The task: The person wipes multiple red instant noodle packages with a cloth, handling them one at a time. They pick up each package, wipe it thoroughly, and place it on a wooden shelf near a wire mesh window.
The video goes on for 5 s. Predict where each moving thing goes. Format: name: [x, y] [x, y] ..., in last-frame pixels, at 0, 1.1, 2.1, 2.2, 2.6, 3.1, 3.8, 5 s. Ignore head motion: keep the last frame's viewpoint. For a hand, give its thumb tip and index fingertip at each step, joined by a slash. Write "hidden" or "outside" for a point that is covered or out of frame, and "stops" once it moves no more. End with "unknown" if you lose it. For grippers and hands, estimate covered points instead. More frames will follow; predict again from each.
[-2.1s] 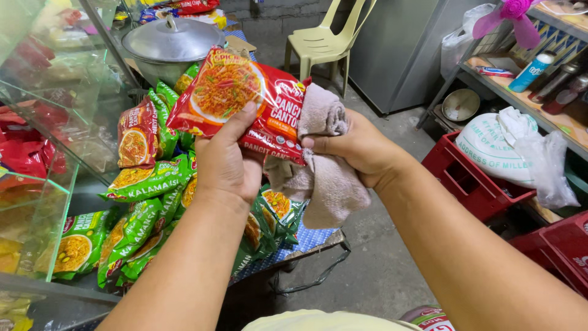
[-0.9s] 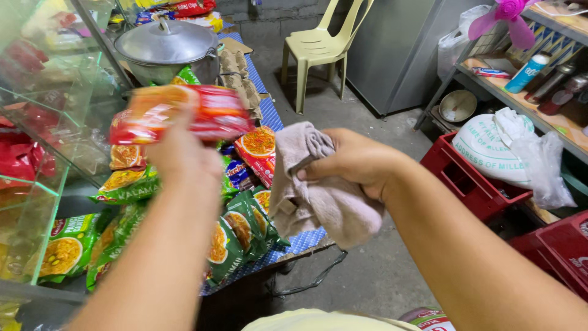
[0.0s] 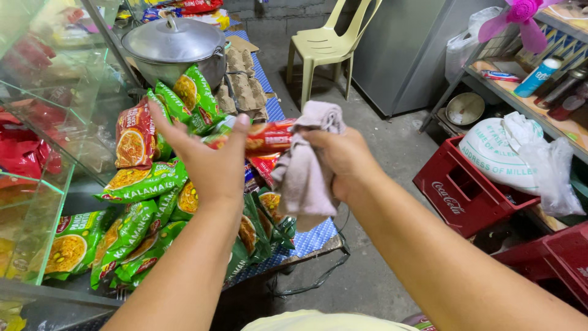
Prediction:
red instant noodle packet: [262, 138] [273, 184] [291, 192] [271, 214] [297, 169] [281, 138] [290, 150] [299, 180]
pale pinkish cloth: [308, 165] [290, 139] [326, 172] [303, 184] [335, 171] [302, 180] [344, 189] [312, 116]
left hand: [243, 117]/[158, 102] [253, 112]/[283, 110] [288, 98]/[336, 147] [290, 99]/[337, 144] [308, 128]/[318, 145] [266, 114]/[284, 113] [276, 117]/[286, 116] [302, 150]/[319, 142]
right hand: [306, 134]/[302, 129] [287, 148]/[275, 119] [298, 93]/[305, 102] [305, 98]/[302, 109] [349, 113]/[337, 117] [308, 129]/[302, 122] [349, 122]/[338, 136] [305, 105]/[297, 108]

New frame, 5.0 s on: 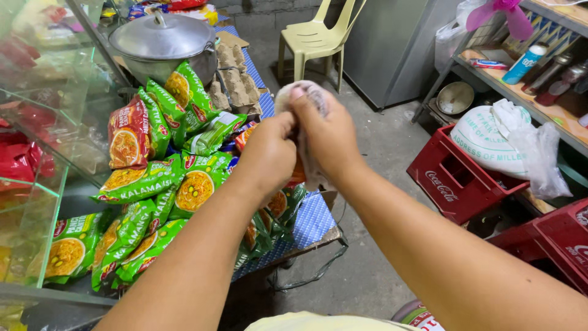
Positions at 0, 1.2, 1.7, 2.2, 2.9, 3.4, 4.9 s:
red instant noodle packet: [296, 170] [260, 193] [278, 184] [291, 165] [304, 136] [299, 140] outside
pale pinkish cloth: [305, 106] [297, 136] [288, 156] [345, 175] [343, 183] [324, 167] outside
left hand: [297, 140]/[313, 132] [224, 95]/[274, 111] [269, 112]/[285, 132] [298, 132]/[305, 136] [266, 121]/[282, 131] [280, 110]/[320, 109] outside
right hand: [297, 95]/[290, 99] [242, 122]/[243, 100] [283, 105]/[276, 113] [330, 99]/[312, 118] [343, 112]/[312, 124] [326, 100]/[312, 93] outside

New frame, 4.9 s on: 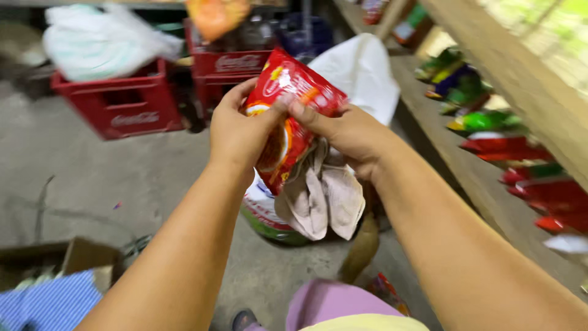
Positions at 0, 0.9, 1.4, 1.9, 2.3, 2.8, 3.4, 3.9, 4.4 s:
red instant noodle packet: [287, 110] outside outside hidden hidden hidden hidden hidden hidden
pale pinkish cloth: [320, 195] outside outside outside outside outside [556, 223] [206, 105] outside
left hand: [284, 96]/[270, 83] outside outside outside outside outside outside [139, 85]/[177, 100] outside
right hand: [297, 107]/[288, 107] outside outside unknown

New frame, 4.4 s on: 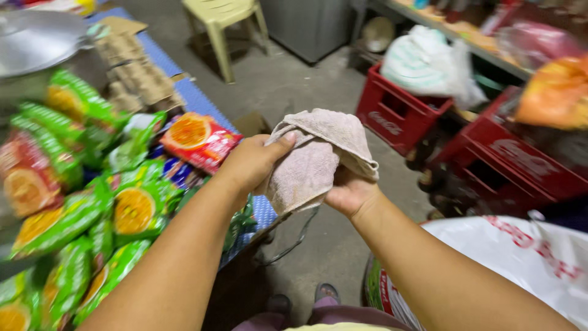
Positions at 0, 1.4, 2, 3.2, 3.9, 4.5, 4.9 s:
dark red instant noodle packet: [28, 175] [15, 159] [27, 95] [188, 150] [235, 164] [232, 176] [214, 164]
pale pinkish cloth: [317, 154] [201, 168] [193, 90] [283, 142] [339, 103] [312, 156] [326, 142]
left hand: [294, 138]/[296, 155] [31, 180]/[44, 176] [26, 66]/[40, 74] [203, 94]/[223, 95] [269, 105]/[276, 117] [247, 105]/[235, 108] [228, 93]/[219, 99]
right hand: [336, 134]/[311, 133] [196, 117]/[187, 123] [174, 76]/[175, 88] [276, 79]/[271, 75] [341, 45]/[320, 65] [291, 138]/[284, 128] [312, 105]/[309, 106]

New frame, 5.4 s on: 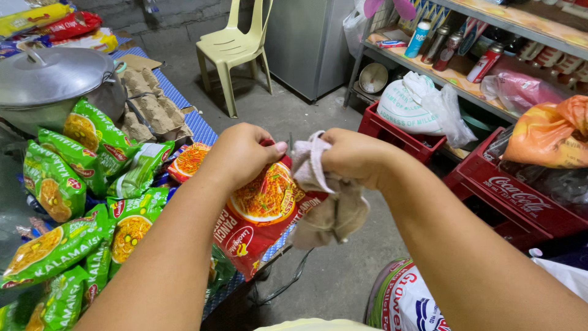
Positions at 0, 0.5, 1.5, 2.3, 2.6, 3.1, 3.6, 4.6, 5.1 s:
dark red instant noodle packet: [262, 211] [278, 208] [282, 188] [303, 151] [267, 125] [252, 143] [232, 135] [273, 154] [300, 160]
pale pinkish cloth: [326, 193] [334, 182] [298, 140] [311, 177] [326, 176] [307, 160] [258, 173] [313, 193] [311, 205]
left hand: [284, 150]/[269, 155] [296, 140]/[291, 156] [249, 87]/[308, 105] [303, 135]/[314, 137] [215, 92]/[227, 86] [245, 124]/[232, 123] [203, 132]/[223, 126] [224, 144]/[220, 148] [315, 190]/[282, 129]
right hand: [307, 168]/[307, 166] [313, 167]/[310, 167] [276, 106]/[270, 112] [331, 106]/[314, 114] [359, 111]/[318, 130] [301, 123]/[299, 123] [261, 177]/[254, 144] [319, 128]/[316, 133] [308, 120]/[299, 128]

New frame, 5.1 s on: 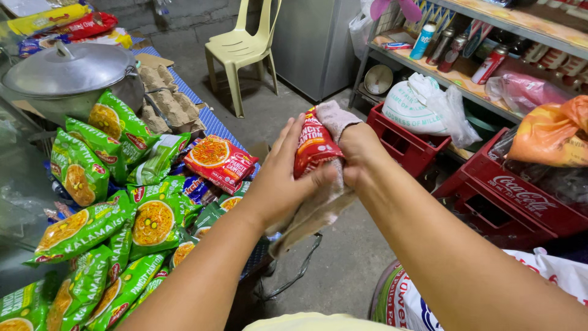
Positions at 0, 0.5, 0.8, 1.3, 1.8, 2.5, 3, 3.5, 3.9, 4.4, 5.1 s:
dark red instant noodle packet: [314, 145] [306, 141] [261, 125] [310, 161] [282, 177] [268, 187] [286, 188] [303, 178] [304, 187] [307, 152] [286, 176]
pale pinkish cloth: [323, 188] [331, 177] [331, 178] [338, 151] [339, 154] [356, 186] [323, 151] [340, 146] [319, 127] [336, 173] [327, 172]
left hand: [329, 171]/[299, 116] [300, 174]/[300, 114] [264, 138]/[281, 96] [305, 157]/[274, 101] [298, 129]/[293, 132] [284, 131]/[278, 140] [293, 116]/[294, 142] [284, 116]/[294, 128] [300, 104]/[318, 124] [280, 115]/[294, 120] [266, 142]/[283, 145]
right hand: [322, 108]/[313, 116] [326, 111]/[317, 119] [320, 107]/[311, 132] [312, 143]/[301, 133] [299, 134]/[295, 134] [327, 161]/[314, 156] [310, 140]/[308, 135] [321, 105]/[314, 118] [302, 122]/[307, 123] [327, 104]/[286, 137] [339, 111]/[309, 144]

